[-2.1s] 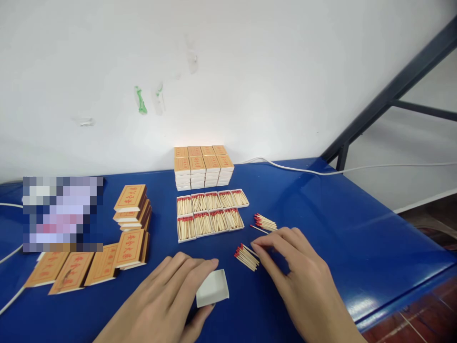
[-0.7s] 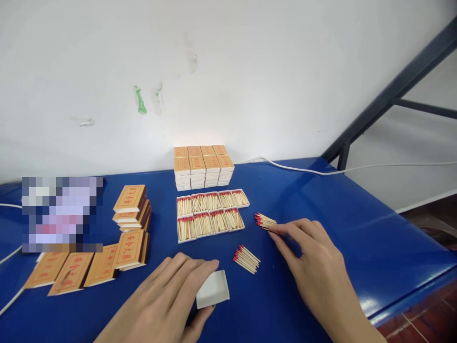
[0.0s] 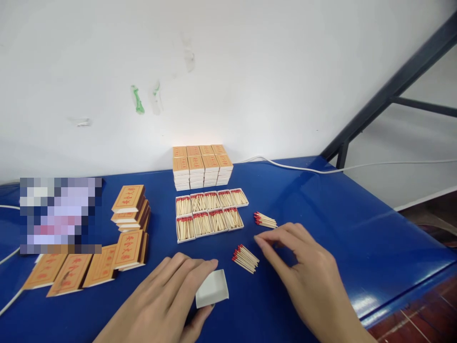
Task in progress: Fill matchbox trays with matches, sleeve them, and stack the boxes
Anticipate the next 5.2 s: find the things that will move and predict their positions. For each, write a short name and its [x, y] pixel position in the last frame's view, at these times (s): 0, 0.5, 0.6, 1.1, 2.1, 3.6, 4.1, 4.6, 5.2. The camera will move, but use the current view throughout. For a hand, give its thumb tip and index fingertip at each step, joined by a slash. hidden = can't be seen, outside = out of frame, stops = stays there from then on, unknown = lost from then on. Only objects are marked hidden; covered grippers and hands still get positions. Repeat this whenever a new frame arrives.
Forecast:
right hand: [261, 237]/[258, 243] [266, 228]/[263, 233] [262, 234]/[261, 240] [270, 225]/[264, 227] [258, 241]/[253, 249] [269, 226]/[264, 228] [270, 220]/[262, 218] [270, 220]/[262, 221] [268, 227]/[266, 235]

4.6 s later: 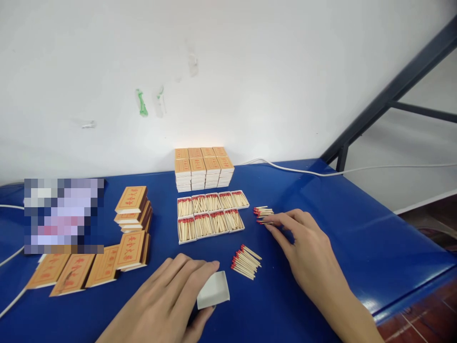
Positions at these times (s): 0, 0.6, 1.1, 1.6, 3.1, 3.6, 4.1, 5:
right hand: [271, 222]/[263, 222] [269, 228]/[267, 236] [259, 244]/[253, 250] [259, 237]/[259, 245] [259, 242]/[259, 249] [269, 220]/[266, 225] [268, 230]/[266, 238] [260, 243]/[258, 252]

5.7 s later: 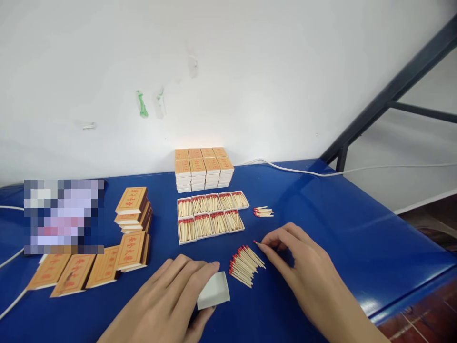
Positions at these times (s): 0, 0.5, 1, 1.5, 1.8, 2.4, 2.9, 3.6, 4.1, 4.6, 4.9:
right hand: [263, 241]/[263, 249] [271, 220]/[263, 217] [263, 231]/[262, 237] [268, 216]/[262, 217] [263, 236]/[263, 246] [266, 213]/[262, 213] [264, 216]/[261, 218] [266, 221]/[266, 221] [261, 243]/[255, 244] [270, 215]/[266, 218] [259, 240]/[260, 251]

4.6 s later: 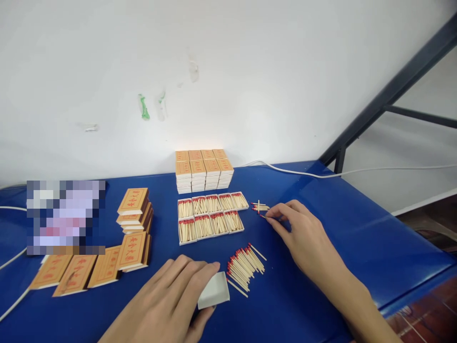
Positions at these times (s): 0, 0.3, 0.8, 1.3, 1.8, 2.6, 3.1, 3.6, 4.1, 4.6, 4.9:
single red-tipped match: hidden hidden hidden [263, 213] [263, 213] [263, 213] [263, 213] [261, 234] [260, 238] hidden hidden
left hand: [208, 293]/[218, 271] [211, 293]/[219, 270] [210, 294]/[219, 270] [211, 296]/[219, 271] [210, 295]/[218, 271] [208, 293]/[218, 270] [210, 296]/[218, 270] [212, 296]/[219, 270] [216, 301]/[220, 272] stops
right hand: [269, 217]/[266, 219] [259, 240]/[259, 251] [262, 207]/[266, 216] [278, 216]/[272, 218] [271, 216]/[263, 217] [269, 225]/[266, 228] [267, 224]/[261, 226] [265, 230]/[264, 237] [263, 235]/[263, 246] [265, 212]/[260, 214] [265, 216]/[262, 221]

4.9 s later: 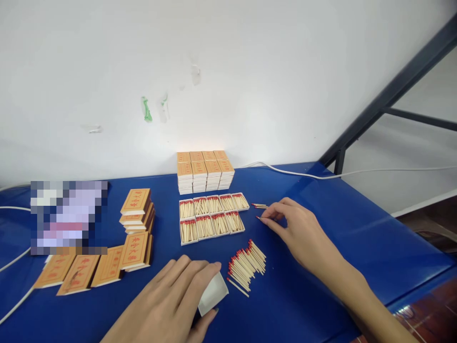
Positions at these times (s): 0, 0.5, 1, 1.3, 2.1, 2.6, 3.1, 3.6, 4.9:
single red-tipped match: hidden hidden hidden [263, 212] [262, 232] hidden hidden hidden hidden
left hand: [218, 298]/[222, 270] [217, 304]/[220, 272] [218, 300]/[222, 271] [216, 297]/[222, 270] [213, 297]/[220, 271] [218, 299]/[221, 269] [216, 300]/[220, 271] [203, 291]/[216, 265] [205, 294]/[220, 260]
right hand: [266, 217]/[263, 222] [266, 213]/[262, 215] [264, 212]/[261, 212] [265, 232]/[266, 239] [263, 228]/[263, 236] [264, 209]/[259, 211] [248, 255]/[255, 252] [244, 257]/[248, 260] [250, 265]/[251, 255]

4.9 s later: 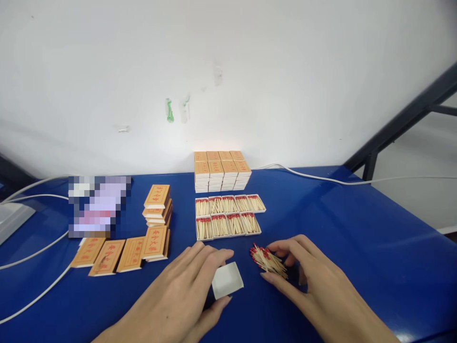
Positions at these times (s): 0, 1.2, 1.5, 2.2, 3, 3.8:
bunch of red-tipped matches: [268, 261] [295, 251] [282, 237] [230, 262] [226, 274] [218, 277]
left hand: [220, 290]/[237, 258] [212, 291]/[227, 252] [210, 287]/[226, 251] [214, 290]/[220, 253] [210, 263]/[202, 278] [222, 271]/[219, 266]
right hand: [266, 267]/[267, 257] [296, 253]/[295, 254] [282, 240]/[282, 243] [238, 262]/[238, 270] [236, 271]/[235, 280] [226, 273]/[224, 278]

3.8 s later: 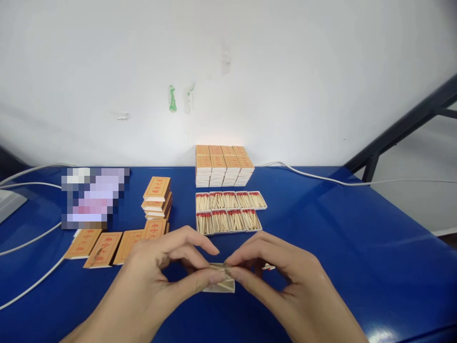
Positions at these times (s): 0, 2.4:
white matchbox tray: [219, 281] [221, 270]
left hand: [223, 267]/[220, 262] [210, 276]/[214, 268]
right hand: [227, 270]/[225, 274] [296, 270]/[296, 250]

